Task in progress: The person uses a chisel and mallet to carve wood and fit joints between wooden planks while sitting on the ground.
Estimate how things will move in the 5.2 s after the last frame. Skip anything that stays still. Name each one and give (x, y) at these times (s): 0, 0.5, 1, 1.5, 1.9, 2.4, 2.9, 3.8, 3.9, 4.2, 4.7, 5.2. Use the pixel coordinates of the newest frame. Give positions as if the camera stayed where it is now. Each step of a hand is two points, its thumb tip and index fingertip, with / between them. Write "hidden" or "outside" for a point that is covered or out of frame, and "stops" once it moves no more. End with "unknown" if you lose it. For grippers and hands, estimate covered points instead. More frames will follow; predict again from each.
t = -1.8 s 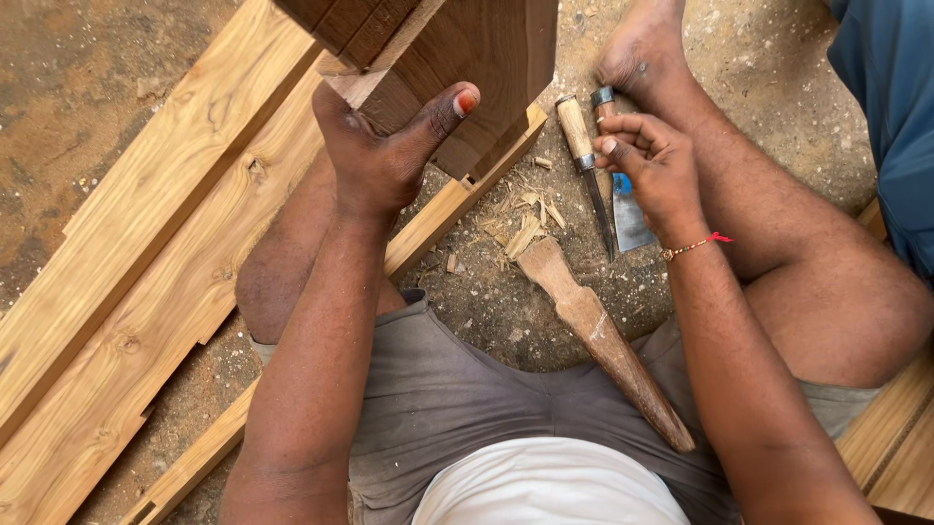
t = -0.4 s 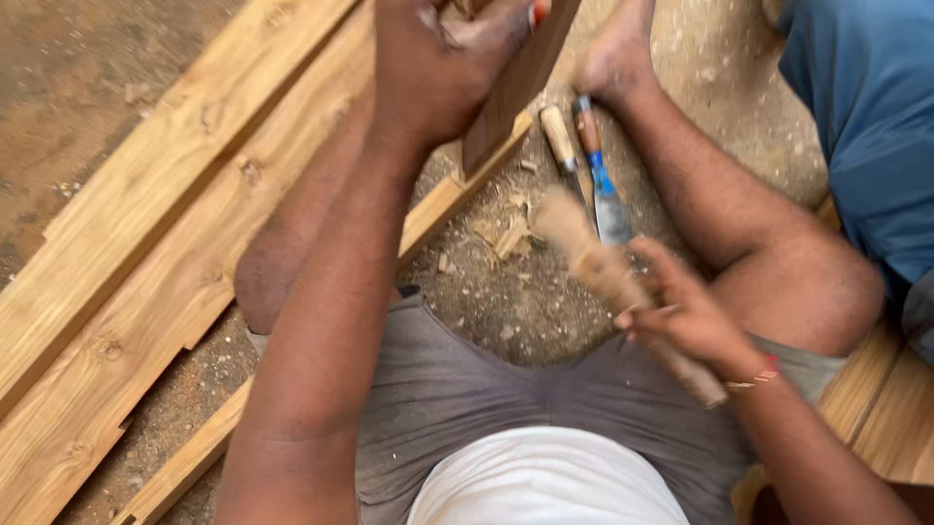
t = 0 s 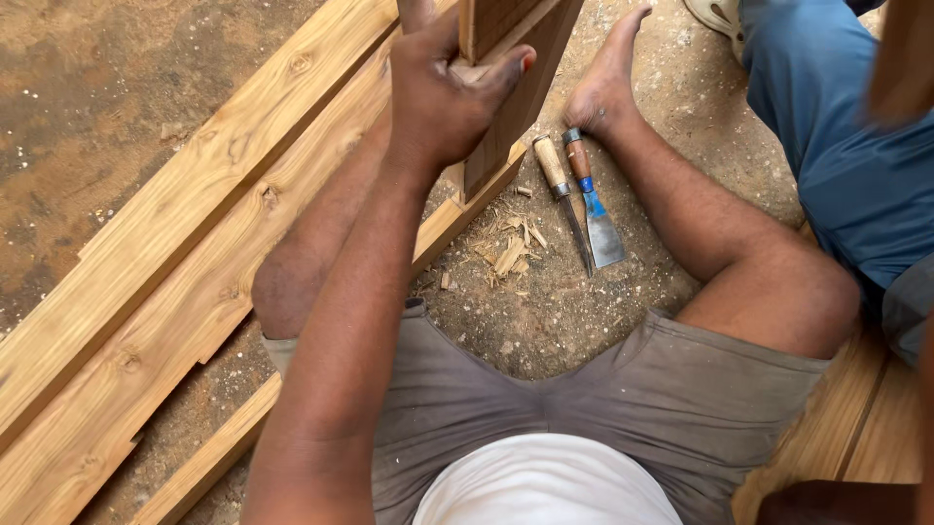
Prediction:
short wide board with tenons: (518, 73) (510, 83) (509, 89) (509, 92) (512, 94) (505, 103) (504, 107) (509, 102) (513, 100) (511, 105) (515, 109) (514, 113)
left hand: (525, 49)/(511, 16) (524, 53)/(507, 21) (523, 58)/(505, 29) (519, 63)/(502, 30) (512, 67)/(494, 32) (517, 74)/(495, 34) (512, 78)/(492, 36) (507, 86)/(487, 44) (515, 79)/(498, 29) (509, 90)/(488, 38) (510, 102)/(495, 65) (517, 103)/(498, 57)

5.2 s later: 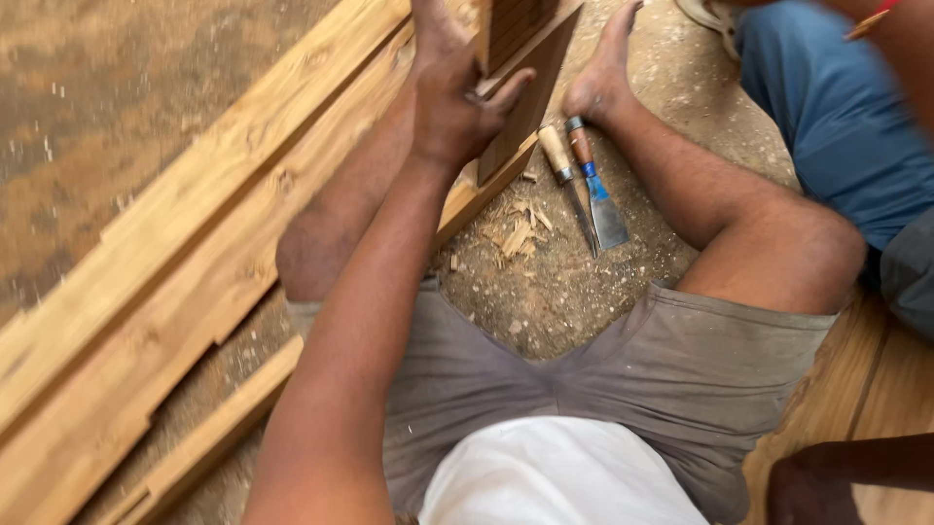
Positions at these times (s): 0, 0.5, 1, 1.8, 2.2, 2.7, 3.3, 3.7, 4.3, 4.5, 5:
wooden mallet: hidden hidden hidden hidden hidden hidden hidden (688, 76) (578, 139) (582, 141) (602, 107)
short wide board with tenons: (525, 85) (528, 83) (521, 86) (523, 104) (519, 112) (517, 111) (513, 116) (515, 112) (500, 111) stops
left hand: (528, 75)/(511, 31) (523, 75)/(500, 27) (524, 71)/(496, 35) (523, 100)/(502, 65) (520, 107)/(496, 65) (515, 115)/(491, 88) (510, 122)/(473, 119) (510, 122)/(490, 94) (495, 134)/(472, 111) (492, 141)/(472, 121) (495, 143)/(474, 121)
right hand: outside/(594, 8) outside/(583, 11) outside/(574, 14) (512, 97)/(525, 58) (719, 474)/(699, 425) (716, 457)/(701, 423) (652, 60)/(663, 52) (647, 117)/(665, 56) (570, 198)/(563, 134) (575, 199)/(568, 132) (591, 179)/(599, 115)

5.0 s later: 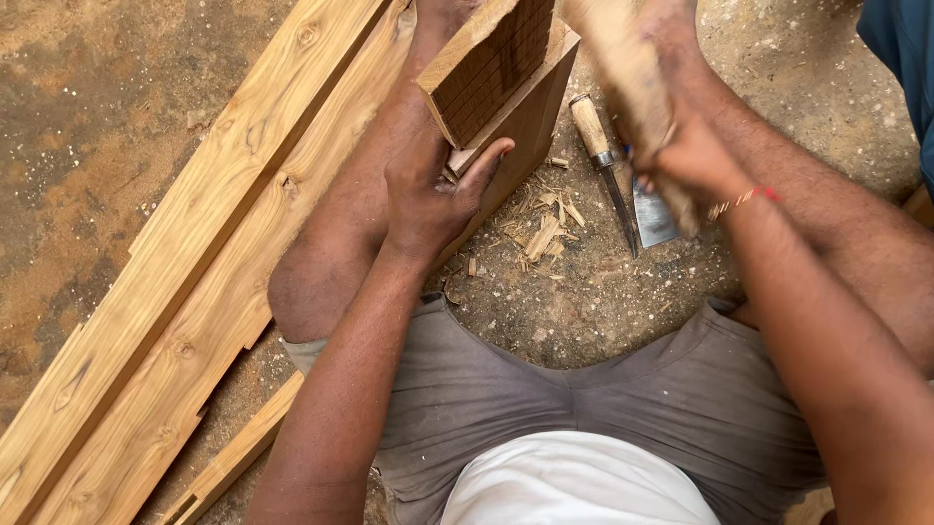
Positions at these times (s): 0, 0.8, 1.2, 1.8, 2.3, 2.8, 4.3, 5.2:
wooden mallet: (642, 102) (600, 151) (625, 251) (581, 341) stops
short wide board with tenons: (514, 117) (510, 121) (510, 107) (532, 87) (658, 270) (658, 285) stops
long narrow plank with mortises: (248, 445) (248, 445) (248, 445) (309, 369) (284, 437) (282, 440) stops
left hand: (503, 152)/(476, 126) (499, 151)/(469, 124) (502, 165)/(474, 110) (317, 401)/(302, 356) (354, 416)/(331, 381) (380, 434)/(341, 392) (381, 436)/(340, 402) (379, 427)/(338, 396)
right hand: (635, 166)/(651, 78) (604, 191)/(599, 103) (637, 299)/(646, 221) (675, 21)/(636, 33) (764, 191)/(732, 231) (773, 218)/(743, 250) stops

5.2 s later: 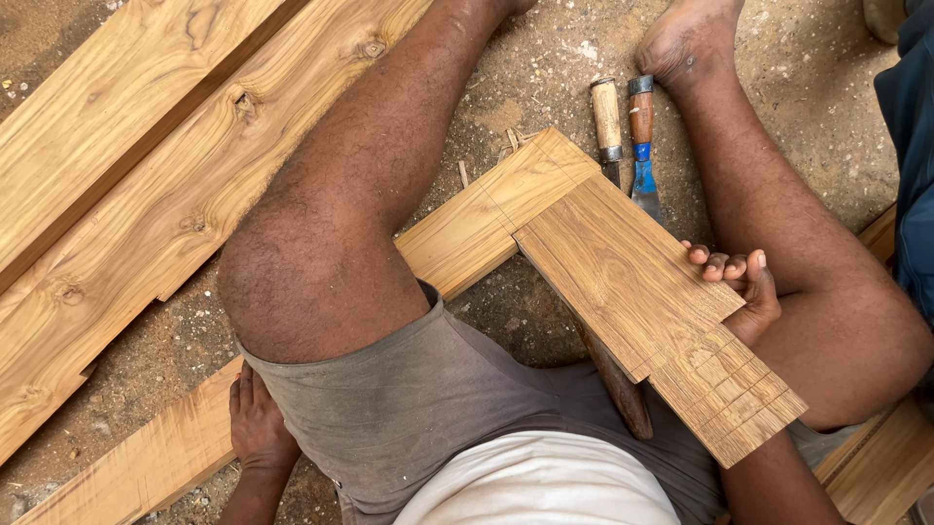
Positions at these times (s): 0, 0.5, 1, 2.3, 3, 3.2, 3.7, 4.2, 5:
wooden mallet: (610, 373) (610, 373) (610, 373) (610, 373) (623, 325) (630, 353) (568, 290) (591, 265) (566, 279)
short wide board with tenons: (639, 298) (640, 297) (640, 295) (594, 65) (612, 38) (600, 62) (641, 85) (663, 85) (697, 117)
long narrow plank with mortises: (207, 423) (208, 423) (209, 425) (416, 228) (433, 230) (433, 230) (433, 230) (427, 257) (442, 271)
left hand: (312, 394)/(267, 358) (316, 394)/(270, 358) (314, 392)/(268, 355) (269, 345)/(253, 310) (604, 83)/(565, 44) (581, 101)/(541, 29) (602, 127)/(596, 44) (623, 132)/(608, 88) (668, 128)/(688, 58)
right hand: (762, 255)/(732, 281) (763, 257)/(736, 280) (763, 253)/(733, 279) (735, 3)/outside (559, 356)/(581, 276) (552, 372)/(575, 278) (495, 302)/(511, 232) (508, 265)/(522, 187) (495, 286)/(501, 210)

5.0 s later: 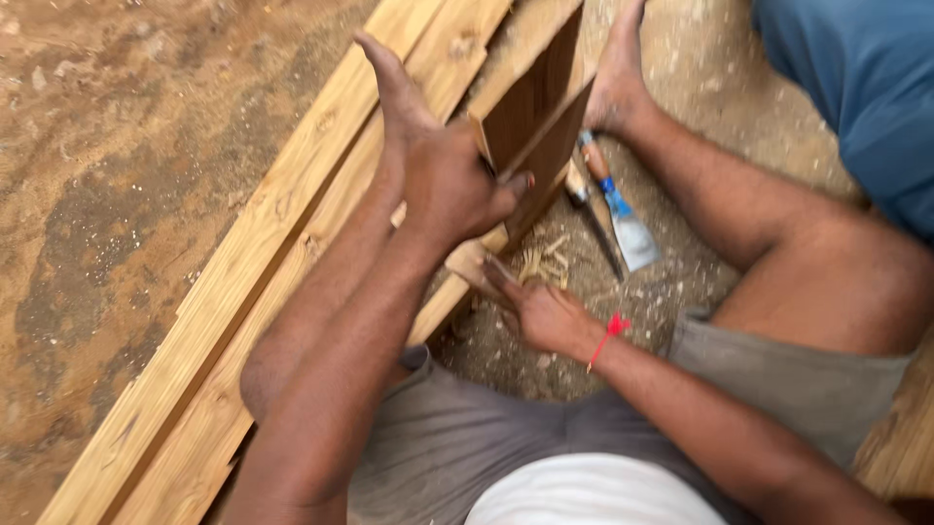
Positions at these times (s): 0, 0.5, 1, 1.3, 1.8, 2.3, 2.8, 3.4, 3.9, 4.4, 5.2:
wooden mallet: (476, 267) (462, 267) (451, 274) (449, 276) (466, 271) (473, 282) (457, 290) (524, 313) (590, 348) (608, 348) (608, 348)
short wide board with tenons: (540, 139) (520, 131) (533, 136) (534, 129) (529, 123) (520, 140) (519, 135) (402, 22) (280, 250) (323, 286) (323, 286)
long narrow plank with mortises: (441, 309) (431, 314) (430, 319) (428, 323) (431, 316) (435, 326) (431, 329) (438, 315) (438, 315) (445, 315) (470, 325)
narrow chisel with pale wooden handle: (581, 201) (581, 201) (581, 201) (581, 201) (581, 201) (581, 201) (581, 201) (581, 201) (581, 201) (584, 205) (592, 168)
left hand: (525, 152)/(512, 109) (529, 160)/(493, 149) (524, 165)/(498, 138) (517, 170)/(490, 145) (512, 176)/(480, 153) (527, 183)/(376, 37) (516, 191)/(494, 96) (487, 100)/(461, 61) (492, 97)/(476, 68) (505, 106)/(492, 86) (507, 95)/(495, 83)
right hand: (498, 318)/(479, 254) (497, 328)/(487, 263) (488, 330)/(477, 265) (494, 334)/(481, 269) (498, 323)/(489, 260) (501, 338)/(486, 276) (500, 343)/(487, 274) (549, 374)/(542, 292) (620, 381)/(630, 350) (593, 228)/(610, 220) (601, 206)/(598, 203)

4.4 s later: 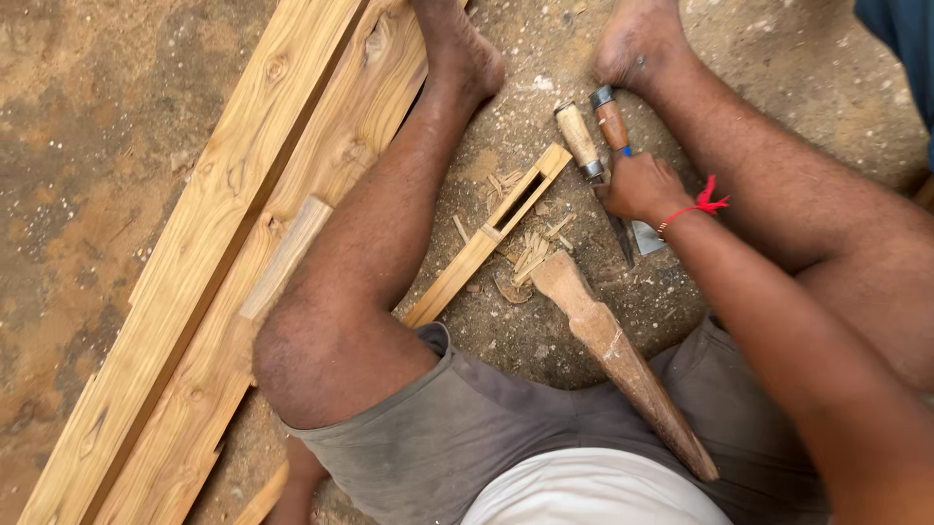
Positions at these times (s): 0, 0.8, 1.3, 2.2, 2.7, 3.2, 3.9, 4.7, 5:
wooden mallet: (613, 350) (613, 350) (613, 350) (613, 350) (613, 350) (613, 338) (718, 167) (893, 171) (680, 172)
long narrow plank with mortises: (435, 299) (463, 310) (285, 485) stops
narrow chisel with pale wooden handle: (595, 172) (611, 130) (509, 190) (545, 186) (504, 132) (539, 156) (546, 183) (570, 164) (560, 184)
left hand: (509, 49)/(492, 21) (508, 28)/(494, 10) (528, 26)/(511, 8) (566, 92)/(538, 79) (589, 153)/(568, 144) (608, 171)/(593, 156) (606, 199)/(594, 178) (621, 183)/(613, 157) (619, 193)/(615, 158)
right hand: (602, 196)/(622, 185) (616, 175)/(612, 170) (540, 242)/(533, 209) (555, 247)/(542, 223) (616, 304)/(608, 274) (622, 383)/(624, 296) (785, 240)/(801, 132) (827, 242)/(830, 173) (742, 261)/(771, 114)

